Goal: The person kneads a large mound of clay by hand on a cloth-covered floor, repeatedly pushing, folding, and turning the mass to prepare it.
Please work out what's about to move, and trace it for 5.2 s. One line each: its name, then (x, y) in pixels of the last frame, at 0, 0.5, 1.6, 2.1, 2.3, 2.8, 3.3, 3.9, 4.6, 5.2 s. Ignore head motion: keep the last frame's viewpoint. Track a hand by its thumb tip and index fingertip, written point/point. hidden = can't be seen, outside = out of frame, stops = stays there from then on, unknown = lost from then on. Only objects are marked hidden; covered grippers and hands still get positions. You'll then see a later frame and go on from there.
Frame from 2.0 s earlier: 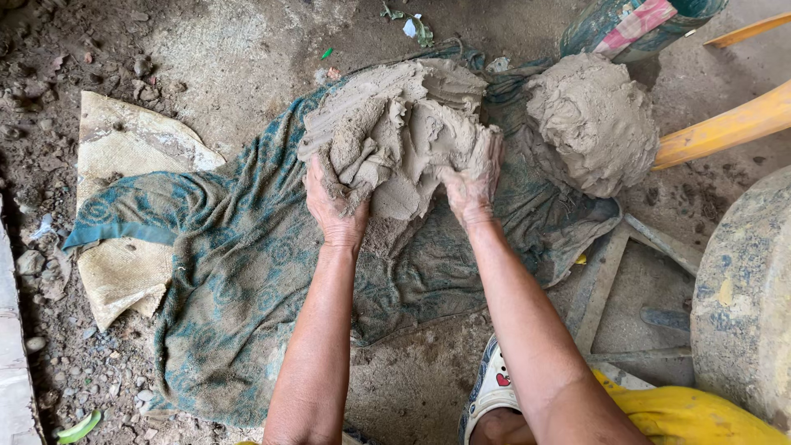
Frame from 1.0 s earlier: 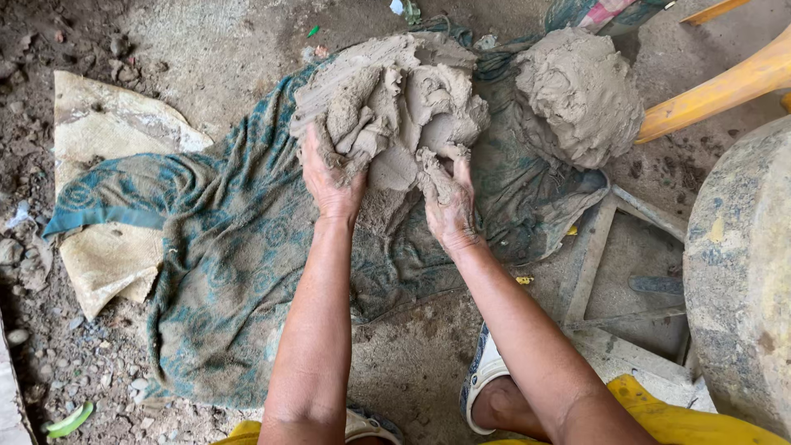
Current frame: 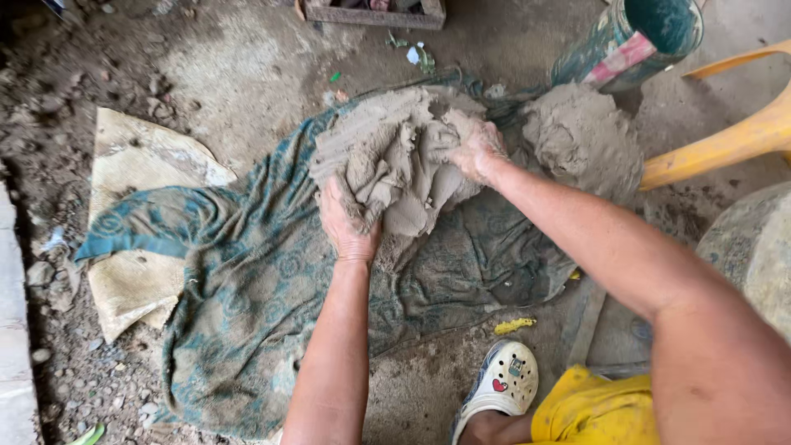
grey lump of wet clay: (398, 163) (406, 174) (422, 197) (409, 169) (412, 155) (421, 198) (410, 159) (408, 144) (404, 150) (412, 150)
left hand: (378, 194)/(337, 167) (383, 205)/(343, 186) (433, 227)/(380, 170) (389, 191)/(377, 140) (406, 192)/(378, 131) (407, 242)/(387, 171) (388, 186)/(379, 131) (403, 149)/(381, 137) (406, 149)/(385, 137) (411, 149)/(387, 136)
right hand: (444, 140)/(455, 111) (445, 191)/(455, 163) (473, 214)/(465, 138) (462, 149)/(454, 137) (429, 190)/(454, 129) (432, 225)/(453, 163) (453, 192)/(488, 126) (431, 132)/(434, 104) (425, 154)/(430, 139) (619, 143)/(656, 126)

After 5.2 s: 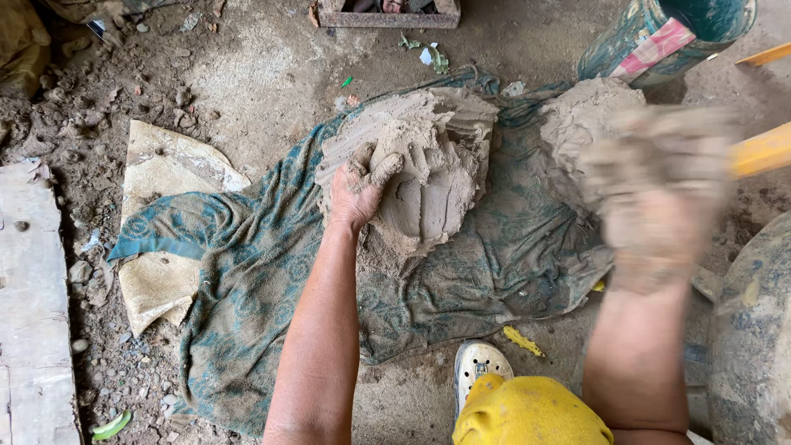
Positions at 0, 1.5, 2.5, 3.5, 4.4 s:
grey lump of wet clay: (408, 161) (412, 166) (415, 182) (418, 199) (416, 224)
left hand: (404, 160)/(385, 147) (388, 199)/(371, 153) (390, 205)/(377, 168) (374, 208)/(383, 178) (398, 240)/(395, 192)
right hand: (605, 158)/(647, 139) (430, 180)/(453, 136) (423, 193)/(443, 151) (435, 215)/(443, 171) (423, 249)/(436, 193)

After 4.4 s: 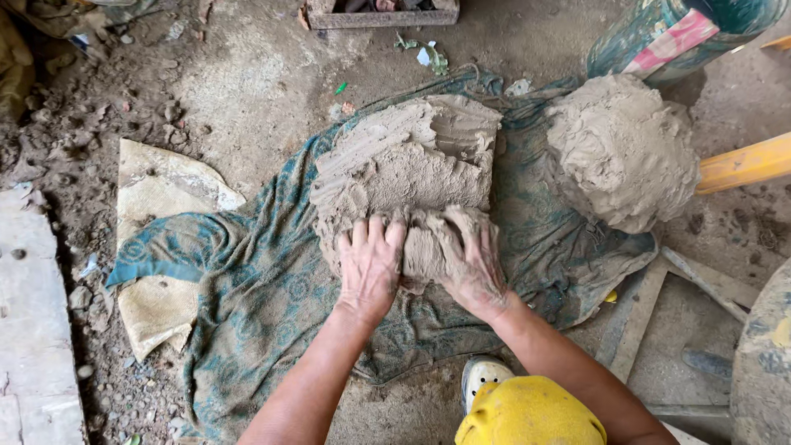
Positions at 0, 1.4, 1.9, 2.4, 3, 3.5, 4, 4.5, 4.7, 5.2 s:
grey lump of wet clay: (418, 247) (412, 195) (408, 200) (416, 197) (415, 194) (416, 201) (403, 231) (418, 232) (415, 205) (425, 213)
left hand: (400, 264)/(394, 214) (368, 208)/(380, 181) (389, 198)/(386, 176) (394, 203)/(387, 179) (392, 198)/(389, 183) (392, 199)/(390, 181) (402, 244)/(387, 205) (390, 236)/(400, 212) (387, 213)/(392, 182) (403, 207)/(398, 181)
right hand: (426, 271)/(438, 217) (450, 211)/(441, 171) (433, 258)/(431, 232) (420, 259)/(405, 237) (420, 277)/(427, 271) (616, 286)/(586, 170) (411, 239)/(417, 196) (436, 232)/(429, 197) (435, 212)/(430, 176) (418, 270)/(426, 239)

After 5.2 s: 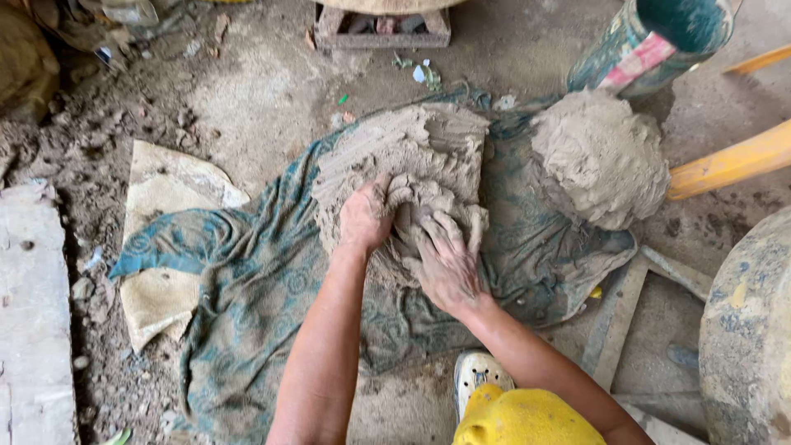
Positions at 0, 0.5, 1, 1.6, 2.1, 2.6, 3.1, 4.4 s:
grey lump of wet clay: (418, 205) (422, 205) (423, 205) (422, 207) (420, 205) (420, 206) (427, 253) (415, 217)
left hand: (398, 200)/(393, 178) (397, 204)/(387, 178) (399, 208)/(389, 179) (397, 207)/(389, 182) (393, 214)/(384, 180) (396, 213)/(384, 179) (411, 258)/(391, 238) (399, 181)/(340, 148)
right hand: (412, 257)/(419, 229) (426, 260)/(421, 240) (428, 266)/(422, 259) (419, 290)/(417, 284) (425, 239)/(457, 196) (442, 221)/(463, 196) (462, 261)/(461, 249) (438, 214)/(458, 173)

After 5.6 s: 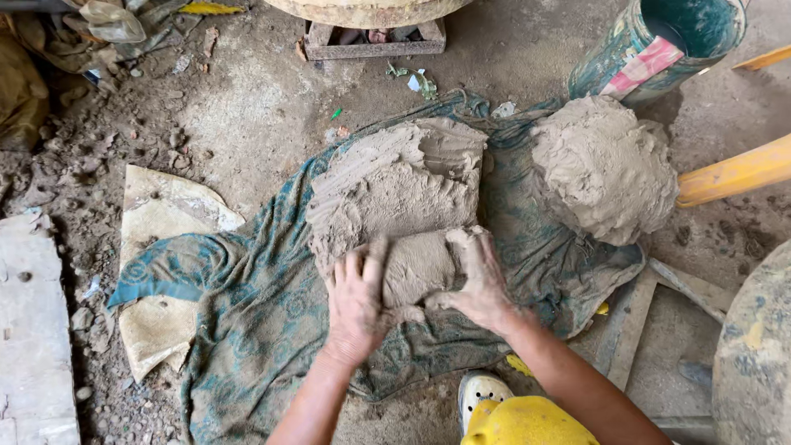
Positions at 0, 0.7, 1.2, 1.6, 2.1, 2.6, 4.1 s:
grey lump of wet clay: (414, 266) (409, 217) (419, 230) (414, 203) (408, 213) (417, 294) (396, 241)
left hand: (407, 306)/(371, 232) (402, 251)/(372, 182) (382, 232)/(391, 210) (421, 262)/(364, 223) (380, 243)/(346, 229) (382, 313)/(355, 295) (369, 253)/(356, 221)
right hand: (428, 304)/(448, 231) (429, 248)/(448, 190) (437, 242)/(437, 195) (448, 217)/(446, 172) (444, 221)/(450, 175) (454, 317)/(469, 290) (407, 258)/(428, 206)

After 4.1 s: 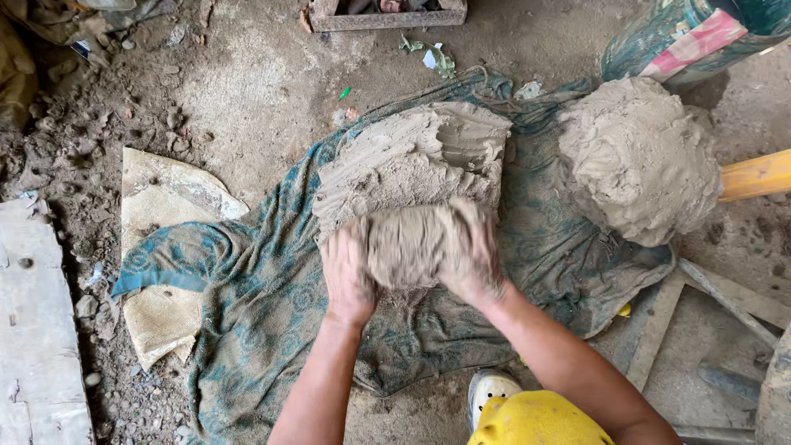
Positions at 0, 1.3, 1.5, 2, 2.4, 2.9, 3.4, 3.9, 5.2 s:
grey lump of wet clay: (408, 245) (410, 208) (410, 192) (422, 283) (414, 210) (429, 272) (428, 245) (432, 243) (440, 319)
left hand: (378, 256)/(365, 223) (368, 219)/(367, 194) (371, 219)/(368, 181) (393, 303)/(396, 255) (352, 215)/(374, 183) (426, 312)/(386, 251) (396, 247)/(402, 221) (407, 251)/(405, 212) (409, 340)/(386, 316)
right hand: (418, 262)/(443, 209) (445, 224)/(447, 174) (447, 220)/(451, 163) (439, 313)/(446, 264) (440, 228)/(450, 176) (449, 309)/(460, 244) (442, 263)/(441, 217) (454, 244)/(454, 207) (506, 317)/(496, 296)

